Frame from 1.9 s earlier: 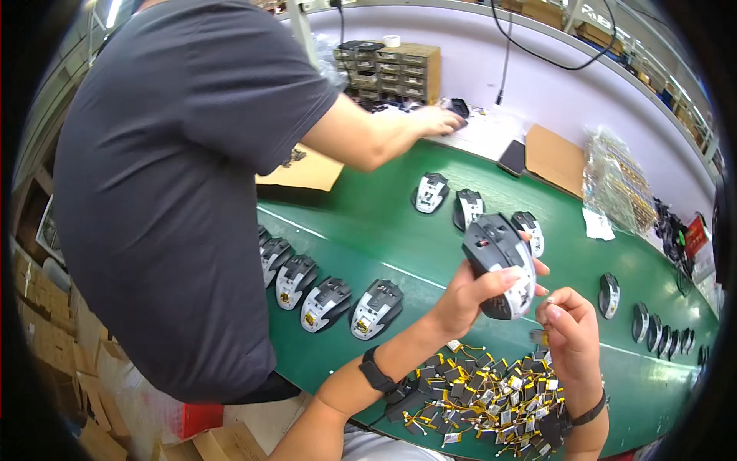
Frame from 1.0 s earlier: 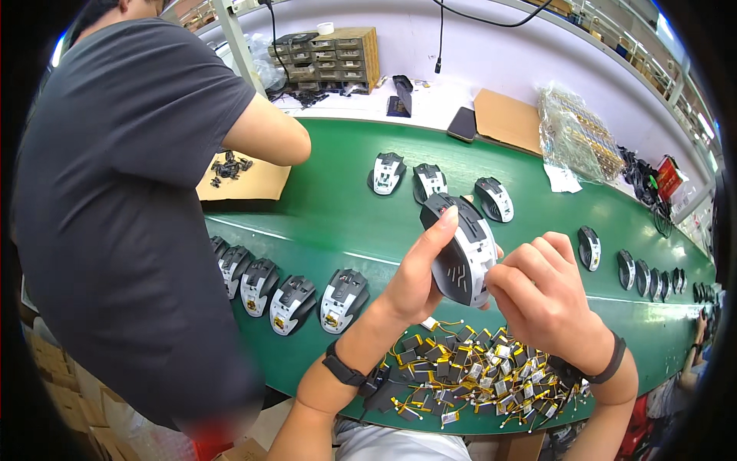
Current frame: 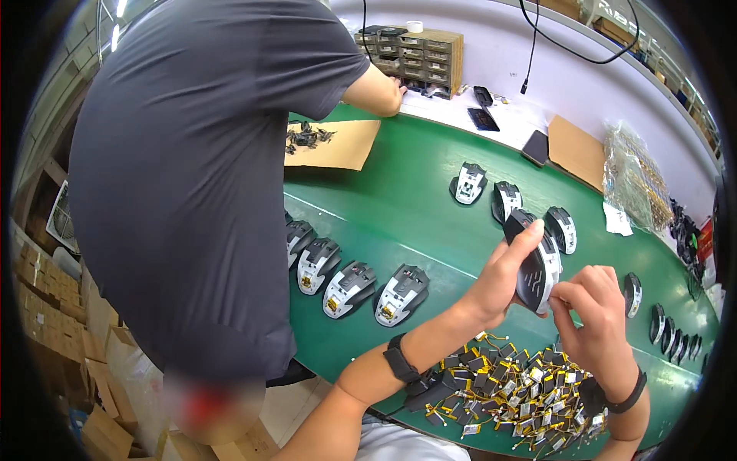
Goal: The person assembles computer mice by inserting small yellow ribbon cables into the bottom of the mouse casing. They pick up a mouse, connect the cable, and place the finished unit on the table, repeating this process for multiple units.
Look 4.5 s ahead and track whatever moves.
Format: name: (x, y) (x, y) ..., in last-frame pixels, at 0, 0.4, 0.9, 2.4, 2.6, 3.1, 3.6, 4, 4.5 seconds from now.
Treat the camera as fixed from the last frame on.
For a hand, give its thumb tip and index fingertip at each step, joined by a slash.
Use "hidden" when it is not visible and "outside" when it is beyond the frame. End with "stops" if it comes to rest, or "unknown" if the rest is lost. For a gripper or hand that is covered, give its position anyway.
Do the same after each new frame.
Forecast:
black and silver mouse: (533, 260) (525, 260) (565, 261) (561, 260) (569, 269) (550, 269) (551, 274) (552, 292) (545, 281)
small battery with yellow cable: hidden (562, 307) (583, 334) (587, 319) (617, 290) (561, 289) (552, 311) (558, 307) (566, 300)
left hand: (530, 221)/(553, 248) (516, 222)/(537, 238) (513, 249)/(538, 196) (504, 234)/(535, 196) (519, 237)/(552, 212) (506, 220)/(545, 225) (512, 223)/(551, 234) (536, 248)/(561, 255) (506, 227)/(541, 235)
right hand: (558, 302)/(561, 295) (552, 304)/(552, 297) (554, 317)/(563, 292) (565, 330)/(566, 304) (597, 294)/(593, 271) (544, 302)/(563, 266) (542, 318)/(557, 308) (550, 323)/(566, 319) (539, 311)/(552, 299)

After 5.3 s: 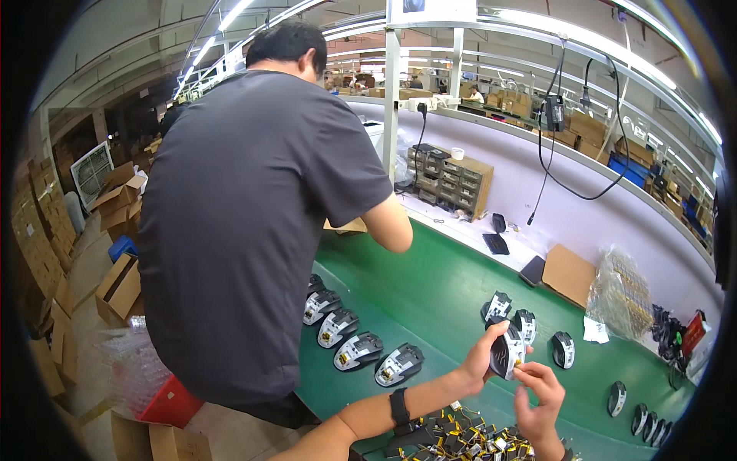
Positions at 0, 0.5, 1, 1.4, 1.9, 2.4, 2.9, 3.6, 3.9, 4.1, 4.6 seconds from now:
black and silver mouse: (507, 350) (519, 364) (533, 369) stops
black and silver mouse: (496, 308) (496, 308) (496, 308) (480, 318) (493, 314) (497, 320) (493, 318) (491, 320) (492, 324) stops
black and silver mouse: (562, 349) (565, 350) (564, 334) (532, 328) stops
small battery with yellow cable: (517, 364) (518, 377) (532, 381) stops
left hand: (503, 322)/(520, 333) (527, 351)/(518, 346) (542, 345)/(531, 329) (471, 302)/(498, 307) (492, 306)/(505, 305) (496, 312)/(509, 309) (490, 312)/(505, 304) (490, 315)/(502, 305) (490, 312)/(503, 309) (488, 308)/(508, 320) (491, 306)/(508, 320)
right hand: (521, 389)/(522, 374) (568, 344)/(581, 331) (560, 334)/(573, 318) (514, 381)/(510, 373) (486, 409)/(488, 397) (527, 382)/(530, 381) (509, 352)/(513, 355) (518, 356)/(516, 358) (511, 362)/(518, 358) (511, 359)/(514, 354) (504, 361)/(507, 356)

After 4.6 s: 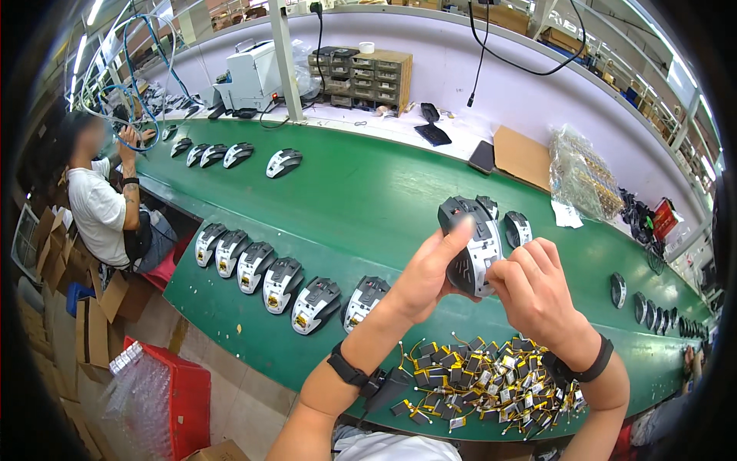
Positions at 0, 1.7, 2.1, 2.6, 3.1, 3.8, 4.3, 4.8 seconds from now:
black and silver mouse: (471, 245) (479, 237) (478, 241) (486, 243) (477, 234) (470, 231) (468, 242) (443, 233)
small battery with yellow cable: hidden hidden hidden hidden hidden (489, 305) (482, 306) (532, 267)
left hand: (464, 217)/(486, 229) (474, 208)/(493, 215) (479, 212)/(494, 216) (487, 220)/(499, 219) (469, 212)/(489, 209) (470, 246)/(485, 216) (469, 256)/(480, 221) (442, 225)/(463, 219)
right hand: (496, 282)/(499, 277) (511, 268)/(507, 259) (508, 281)/(504, 277) (512, 283)/(509, 274) (510, 275)/(510, 255) (491, 272)/(481, 263) (485, 273)/(474, 264) (520, 273)/(540, 248)

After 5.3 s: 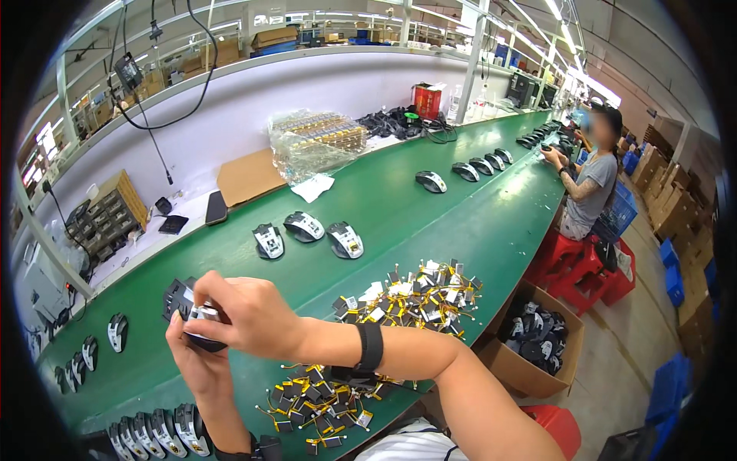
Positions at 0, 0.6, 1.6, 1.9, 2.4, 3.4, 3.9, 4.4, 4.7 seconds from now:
black and silver mouse: (344, 240) (344, 240) (344, 240) (344, 240) (344, 240) hidden hidden hidden (255, 273)
black and silver mouse: (196, 313) (205, 316) (207, 311) (216, 313) (216, 309) (235, 271) hidden hidden hidden
small battery with yellow cable: (205, 312) hidden (216, 343) (224, 341) (219, 333) hidden hidden hidden hidden
left hand: (172, 315)/(192, 298) (175, 313)/(196, 296) (192, 308)/(213, 293) (201, 306)/(219, 292) (194, 302)/(221, 289) (211, 264)/(228, 255) (250, 256)/(243, 255) (255, 234)/(237, 230) (245, 268)/(238, 247)
right hand: (191, 326)/(208, 305) (231, 331)/(218, 304) (248, 341)/(235, 331) (248, 332)/(242, 324) (245, 327)/(241, 322) (244, 321)/(222, 300) unknown

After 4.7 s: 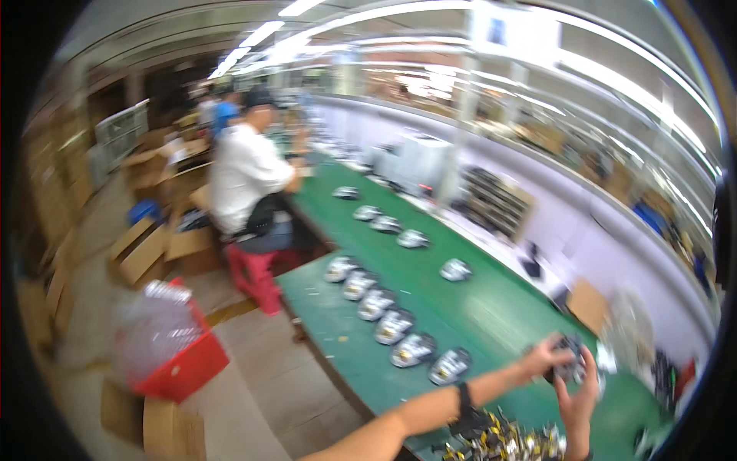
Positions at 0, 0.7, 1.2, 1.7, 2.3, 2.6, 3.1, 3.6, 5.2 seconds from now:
black and silver mouse: (568, 360) (554, 374) (580, 399) stops
black and silver mouse: (576, 341) (576, 341) (576, 341) (522, 305) (477, 296) (499, 303) stops
black and silver mouse: (591, 352) (591, 352) (602, 384) (527, 330) (538, 322) (544, 317) (541, 339) (551, 353) hidden
small battery with yellow cable: hidden (554, 390) (577, 397) stops
small battery with yellow cable: hidden hidden hidden hidden hidden hidden (521, 404) (568, 382) hidden
left hand: (568, 352)/(571, 338) (565, 371)/(560, 364) (565, 382)/(560, 368) (517, 317)/(509, 303) (495, 335)/(498, 305) (558, 324)/(551, 301) (547, 322)/(546, 331) (555, 340)/(557, 344) (555, 312)/(567, 322)
right hand: (556, 380)/(580, 350) (534, 429)/(539, 421) (595, 375)/(609, 373) (516, 323)/(529, 318) (503, 426)/(509, 402) (487, 429)/(493, 414) (523, 408)/(526, 403) (559, 385)/(569, 375) unknown

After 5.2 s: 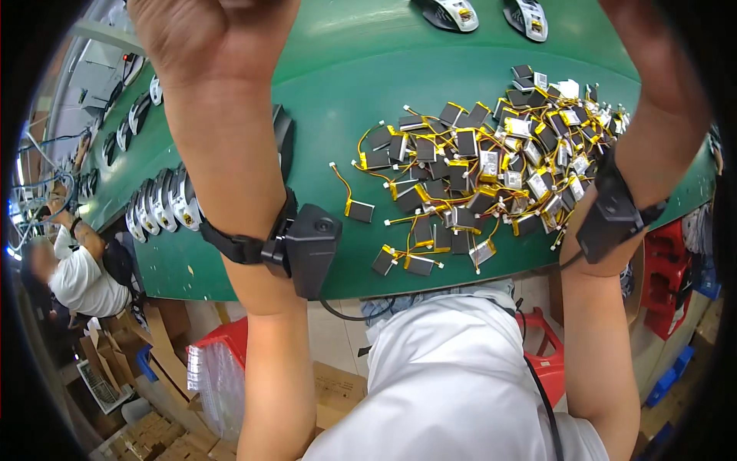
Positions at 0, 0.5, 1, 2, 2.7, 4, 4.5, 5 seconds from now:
small battery with yellow cable: hidden hidden hidden outside outside hidden (449, 34) (459, 19)

